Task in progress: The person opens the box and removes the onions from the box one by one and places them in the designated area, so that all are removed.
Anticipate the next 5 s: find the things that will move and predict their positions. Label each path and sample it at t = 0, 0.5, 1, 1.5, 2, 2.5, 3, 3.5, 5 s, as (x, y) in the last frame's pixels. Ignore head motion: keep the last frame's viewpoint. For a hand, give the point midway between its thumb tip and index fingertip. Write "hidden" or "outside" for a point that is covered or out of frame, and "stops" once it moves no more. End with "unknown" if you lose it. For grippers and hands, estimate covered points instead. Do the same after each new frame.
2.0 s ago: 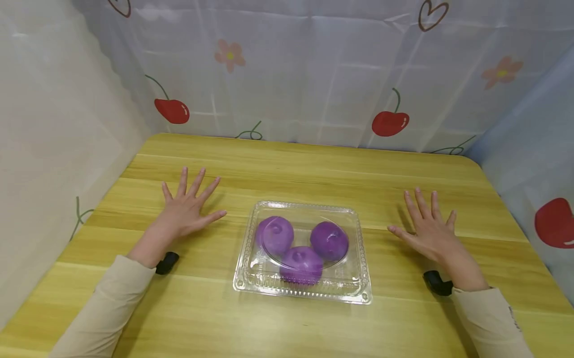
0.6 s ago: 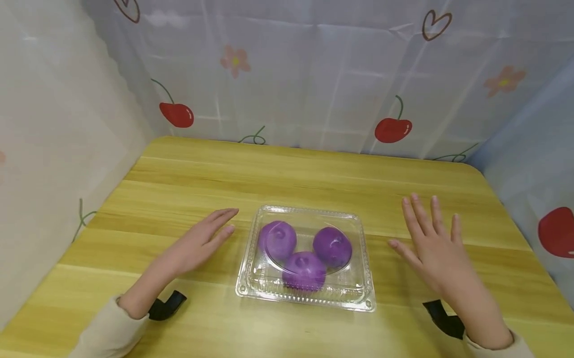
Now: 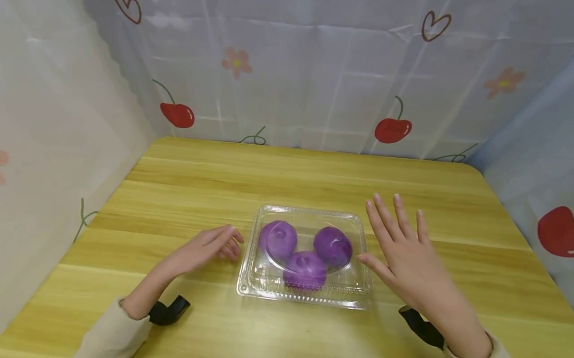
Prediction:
left hand: (241, 237) (245, 250) (242, 257) (238, 287) stops
right hand: (365, 231) (319, 242) (278, 259) (255, 266) (248, 272) (249, 270) (249, 269) (250, 268) (270, 273)

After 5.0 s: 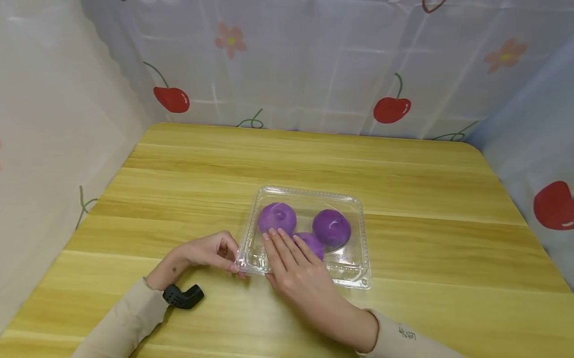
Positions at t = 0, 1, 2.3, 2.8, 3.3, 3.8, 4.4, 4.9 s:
clear plastic clamshell box: (305, 236) (303, 235) (303, 232) (304, 232) (300, 229) (299, 229) stops
left hand: (242, 271) (239, 270) (243, 269) (264, 315) (323, 296) (348, 287) stops
right hand: (269, 255) (350, 266) (353, 273) (353, 270) (349, 268) stops

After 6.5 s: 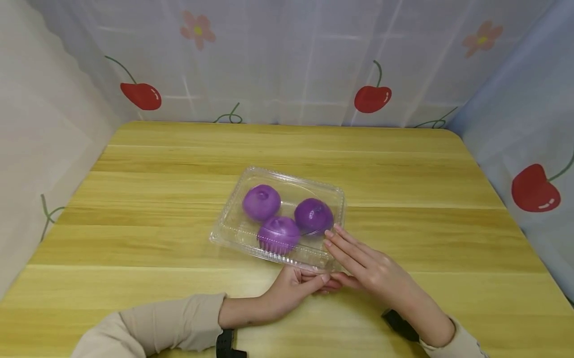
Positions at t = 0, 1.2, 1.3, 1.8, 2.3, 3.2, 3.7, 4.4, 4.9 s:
clear plastic clamshell box: (281, 220) (278, 217) (278, 215) (281, 211) (279, 211) (275, 209) stops
left hand: (337, 276) (336, 275) (336, 275) (337, 275) (336, 274) (335, 271) (335, 270) (319, 315) (210, 185)
right hand: (330, 259) (356, 184) (356, 173) (357, 153) (345, 150) (333, 160) (330, 162) (364, 183) (399, 192)

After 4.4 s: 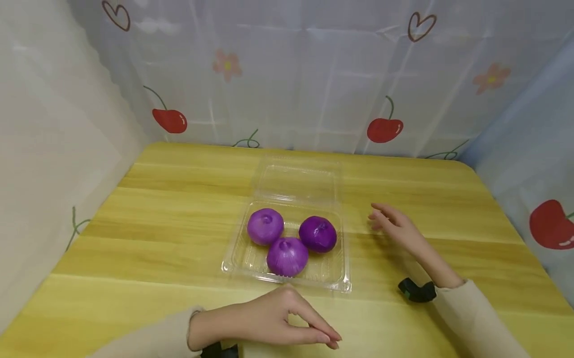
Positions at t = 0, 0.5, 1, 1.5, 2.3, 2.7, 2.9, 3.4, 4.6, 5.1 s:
light purple onion: (287, 257) (287, 257) (287, 257) (287, 257) (287, 257) (287, 257) (287, 257) (287, 257) (294, 244) (329, 216)
left hand: (332, 339) (231, 204) (211, 192) unknown
right hand: (376, 208) (411, 218) (414, 217) (413, 211) (388, 214) (349, 220) (327, 229) (289, 251) (295, 248) (334, 219)

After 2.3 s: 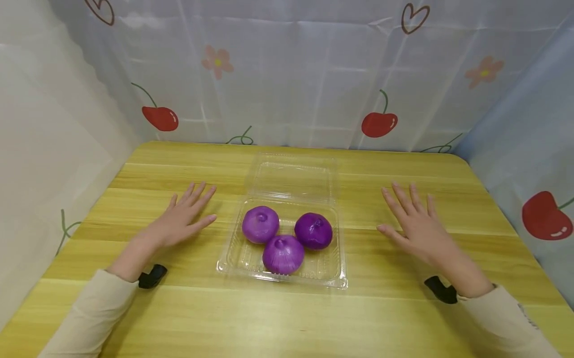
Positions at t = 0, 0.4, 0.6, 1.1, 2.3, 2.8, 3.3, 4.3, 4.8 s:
light purple onion: (283, 255) (283, 255) (283, 255) (283, 255) (289, 243) (324, 213) (362, 195) stops
left hand: (217, 201) (229, 200) (235, 199) (245, 206) stops
right hand: (383, 210) (345, 217) (322, 226) (284, 249) (291, 246) (330, 216) (364, 196) stops

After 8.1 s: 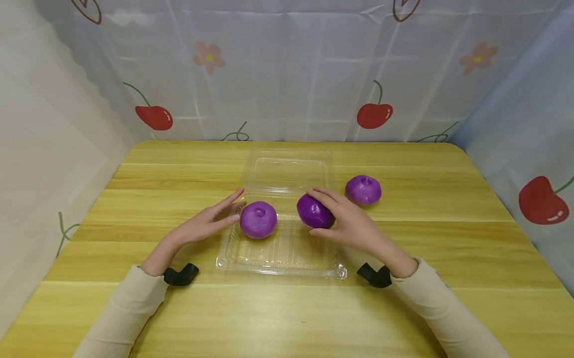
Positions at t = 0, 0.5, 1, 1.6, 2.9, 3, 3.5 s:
dark purple onion: (316, 211) (341, 198) (384, 191) (399, 197) stops
right hand: (311, 212) (338, 200) (380, 189) (395, 195) (293, 188) (278, 192) (256, 222)

